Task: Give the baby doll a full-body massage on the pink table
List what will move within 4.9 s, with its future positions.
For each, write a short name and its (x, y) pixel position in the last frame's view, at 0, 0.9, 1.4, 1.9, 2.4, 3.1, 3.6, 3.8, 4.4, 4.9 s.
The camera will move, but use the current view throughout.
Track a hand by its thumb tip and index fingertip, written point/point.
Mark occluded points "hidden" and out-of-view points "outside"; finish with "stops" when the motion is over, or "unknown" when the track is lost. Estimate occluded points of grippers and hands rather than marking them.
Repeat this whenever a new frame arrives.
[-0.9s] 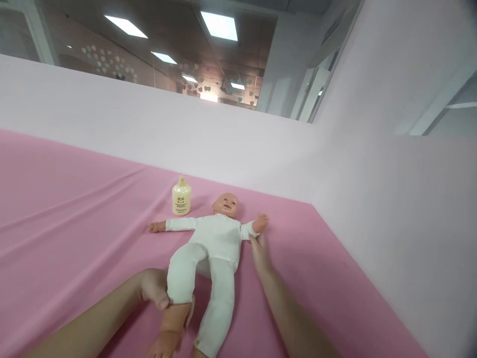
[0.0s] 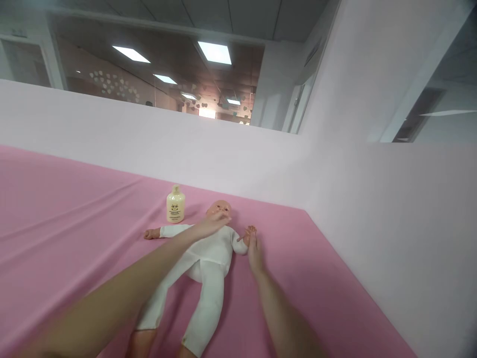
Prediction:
baby doll in white bodysuit: (213, 249) (208, 241) (207, 242) (213, 246) (206, 244) (200, 243) (197, 239) (198, 240) (206, 248) (207, 253)
left hand: (232, 220)/(231, 220) (251, 226)/(253, 238) (251, 229)/(248, 243) (210, 216)/(214, 224) (183, 233)/(186, 235) (169, 215)/(164, 212) unknown
right hand: (253, 231)/(245, 229) (251, 230)/(250, 228) (252, 229)/(248, 232) (265, 233)/(261, 232) (250, 234)/(263, 225) (204, 226)/(205, 209) (155, 224)/(152, 214) (159, 225)/(158, 218) (145, 262)/(153, 243) outside

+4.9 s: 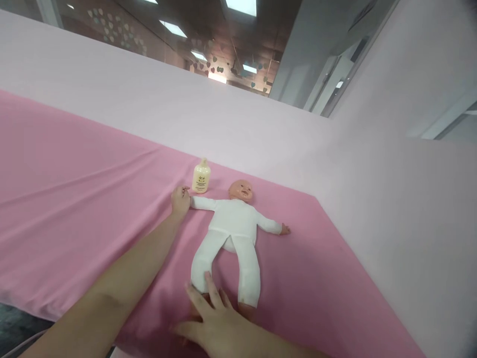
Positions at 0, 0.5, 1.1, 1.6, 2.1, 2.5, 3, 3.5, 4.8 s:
baby doll in white bodysuit: (234, 224) (241, 213) (238, 207) (237, 207) (237, 211) stops
left hand: (187, 192)/(190, 189) (228, 258)/(241, 240) (234, 265)/(251, 247) (234, 264)/(239, 267) (223, 293)/(226, 293) (233, 288)/(242, 290) (232, 284)/(234, 289) (231, 288)/(233, 292) (224, 302)/(219, 309)
right hand: outside/(171, 333) (228, 280)/(231, 266) (236, 265)/(237, 265) (253, 251)/(249, 257) (251, 240)/(263, 233) (256, 265)/(248, 247) (243, 276)/(243, 274) (250, 277)/(250, 278) (236, 277)/(237, 291)

